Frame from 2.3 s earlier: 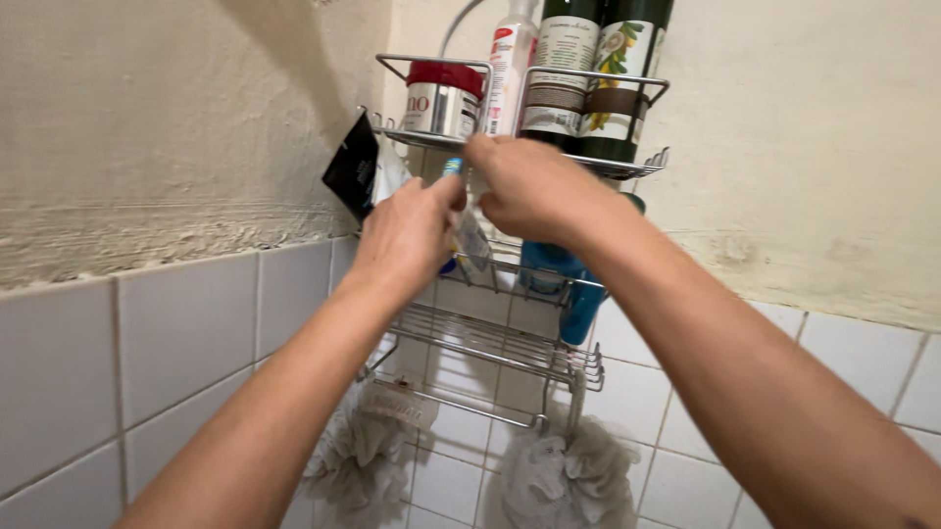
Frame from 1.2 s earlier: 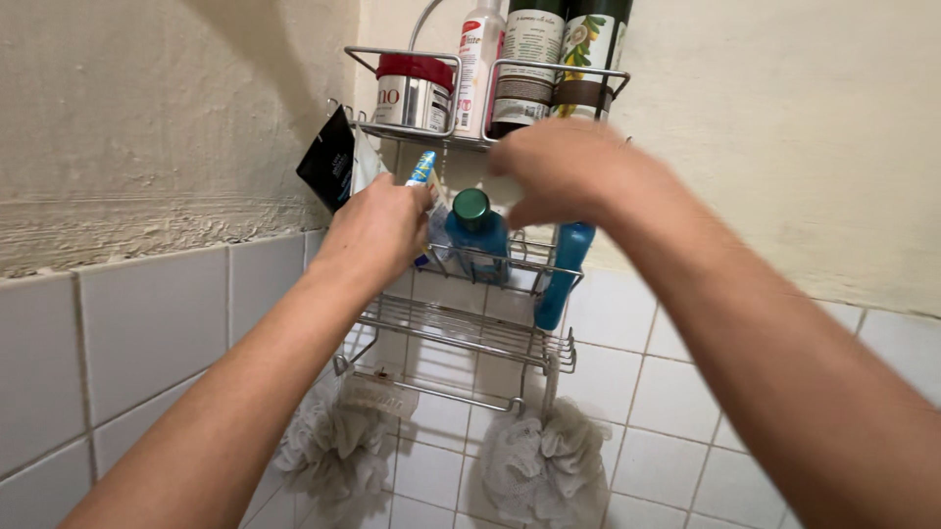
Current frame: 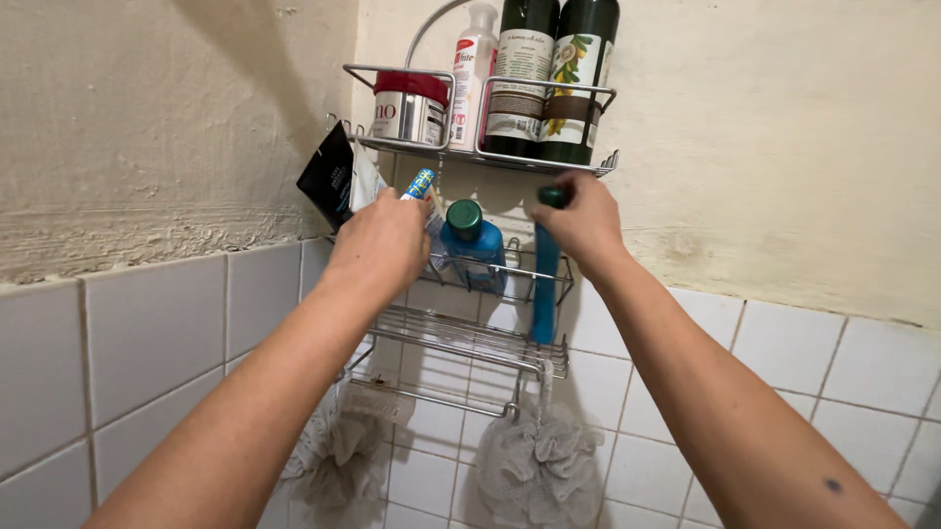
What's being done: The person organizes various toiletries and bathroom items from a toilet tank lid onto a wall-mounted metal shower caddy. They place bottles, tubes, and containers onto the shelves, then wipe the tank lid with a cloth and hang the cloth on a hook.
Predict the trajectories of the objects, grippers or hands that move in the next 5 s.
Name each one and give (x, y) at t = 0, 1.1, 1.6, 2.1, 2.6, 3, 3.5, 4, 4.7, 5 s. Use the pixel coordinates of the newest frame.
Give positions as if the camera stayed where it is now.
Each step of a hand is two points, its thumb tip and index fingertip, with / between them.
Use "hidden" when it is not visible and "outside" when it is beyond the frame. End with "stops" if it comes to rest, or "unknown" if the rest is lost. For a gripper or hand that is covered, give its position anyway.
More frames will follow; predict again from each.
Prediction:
blue bottle with green cap: (547, 264) (517, 256) (541, 269) stops
toothpaste tube: (422, 203) (413, 195) (417, 212) (412, 217) (418, 212) (427, 206) (431, 212) (431, 212) (397, 230) (381, 238)
black tube: (328, 179) (328, 179) (328, 179) (328, 179) (328, 179) (328, 179) (328, 179) (328, 179) (306, 172) (314, 171)
white tube: (365, 179) (365, 179) (365, 179) (365, 179) (365, 179) (365, 179) (365, 179) (365, 179) (371, 198) (352, 199)
left hand: (420, 234)/(420, 216) (413, 228)/(417, 210) (419, 210)/(410, 205) (412, 211)/(411, 192) (418, 209)/(418, 178) (432, 215)/(414, 142) (373, 236)/(351, 234) (288, 261)/(265, 279) (299, 205)/(289, 205) (323, 192)/(310, 206)
right hand: (534, 214)/(553, 196) (513, 268)/(492, 219) (463, 203)/(457, 174) (454, 206)/(451, 179) (453, 207)/(447, 177) (463, 201)/(456, 168) (383, 255)/(402, 257) (332, 394)/(344, 390) (398, 224)/(384, 216) (398, 223)/(381, 213)

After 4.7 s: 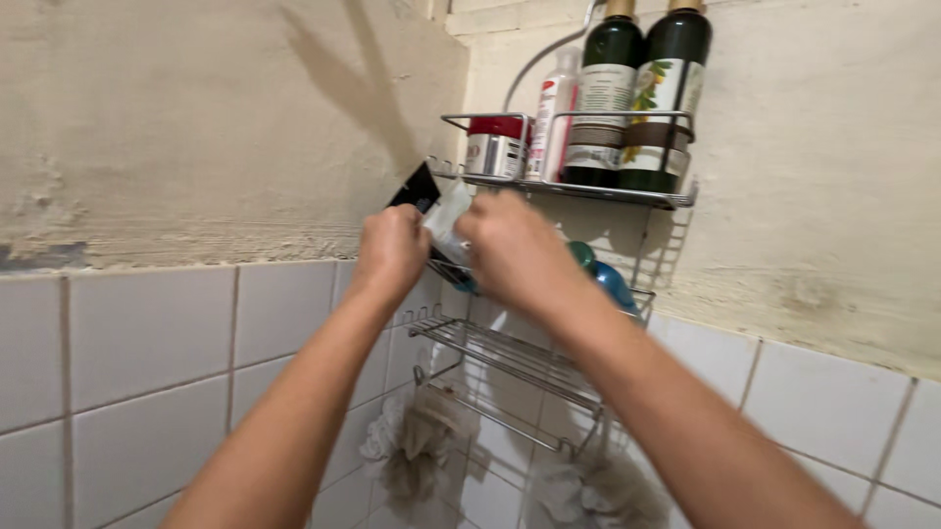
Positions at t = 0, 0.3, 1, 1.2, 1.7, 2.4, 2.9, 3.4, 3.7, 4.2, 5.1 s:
toothpaste tube: (494, 254) (482, 259) (487, 257) hidden hidden hidden hidden (477, 241) stops
black tube: (421, 203) (419, 202) (383, 207) (361, 255) stops
white tube: (450, 223) (450, 224) (445, 233) hidden hidden hidden hidden (431, 238) (431, 238) (431, 238) hidden
tall white and pink bottle: hidden hidden hidden hidden hidden hidden hidden outside (78, 506) (428, 1) (537, 71)
left hand: (424, 228)/(418, 228) (442, 219)/(432, 229) (445, 217)/(426, 239) (417, 248)/(410, 272) outside unknown
right hand: (480, 246)/(469, 238) (496, 247)/(484, 238) (488, 238)/(472, 225) (424, 222)/(418, 212) outside unknown

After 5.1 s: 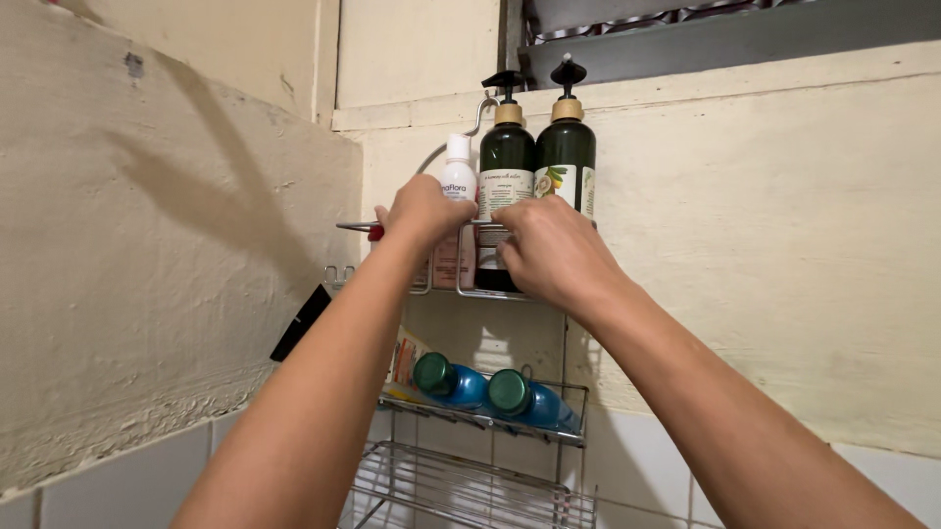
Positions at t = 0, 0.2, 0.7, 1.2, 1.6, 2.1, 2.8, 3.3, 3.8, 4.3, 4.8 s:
tall white and pink bottle: (456, 210) (453, 217) (483, 388) stops
left hand: (476, 210)/(448, 206) (478, 207)/(427, 196) (278, 471)/(295, 479) unknown
right hand: (512, 243)/(500, 223) (511, 235)/(492, 200) (205, 504)/(212, 482) unknown

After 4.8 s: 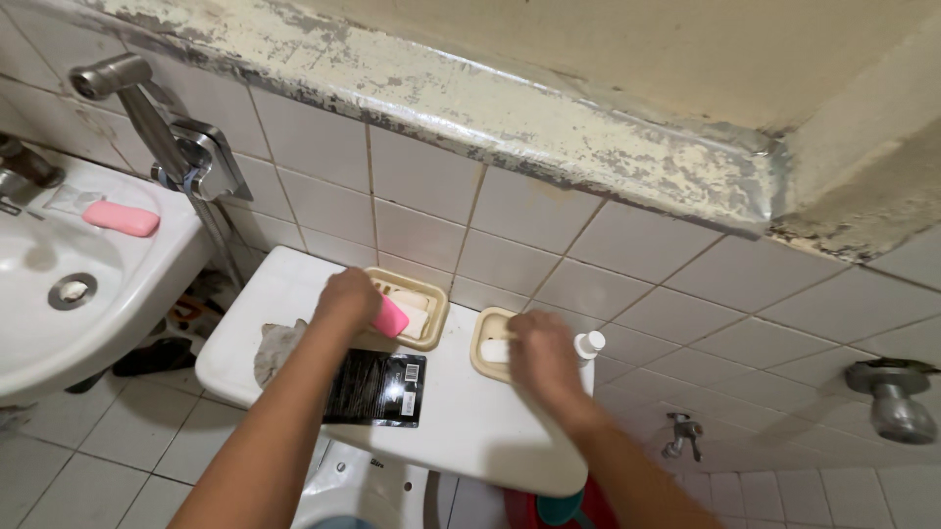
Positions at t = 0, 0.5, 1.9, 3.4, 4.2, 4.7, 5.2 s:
small white and teal bottle: (587, 347) (565, 352) hidden hidden hidden hidden hidden
left hand: (375, 294)/(368, 295) (515, 350)/(508, 341) unknown
right hand: (517, 341)/(510, 330) (585, 356)/(574, 338) unknown

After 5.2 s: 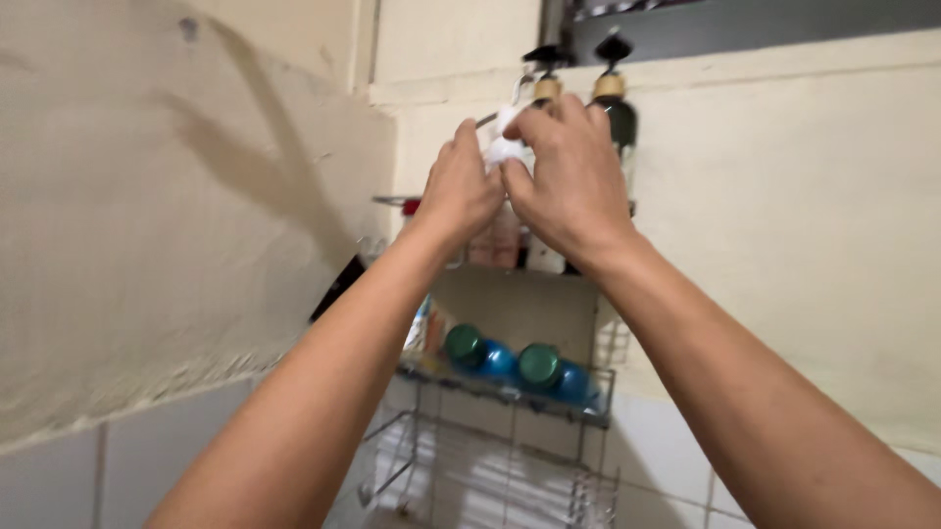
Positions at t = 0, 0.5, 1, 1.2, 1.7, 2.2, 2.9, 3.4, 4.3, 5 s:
black spouted pouch: hidden hidden hidden hidden hidden hidden hidden (373, 381) (484, 355) (564, 268)
left hand: (501, 164)/(468, 117) (298, 445)/(311, 461) unknown
right hand: (512, 163)/(513, 136) (270, 439)/(265, 443) unknown

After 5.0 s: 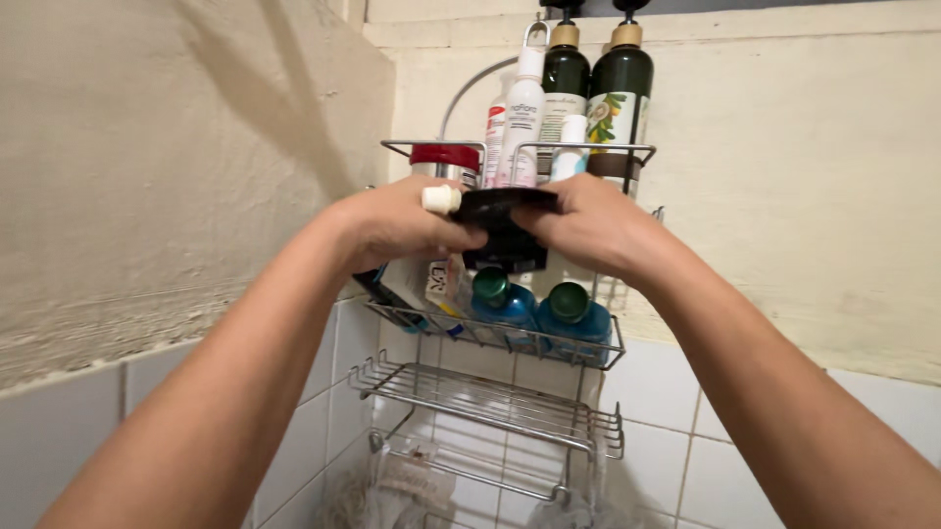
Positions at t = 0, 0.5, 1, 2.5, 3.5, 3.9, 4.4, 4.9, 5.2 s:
black spouted pouch: (504, 228) (541, 267) (524, 282) hidden hidden hidden hidden hidden hidden
left hand: (480, 245)/(483, 226) (500, 261)/(521, 249) (479, 259)/(509, 252) unknown
right hand: (520, 214)/(515, 216) (540, 259)/(555, 269) (576, 220)/(564, 252) unknown

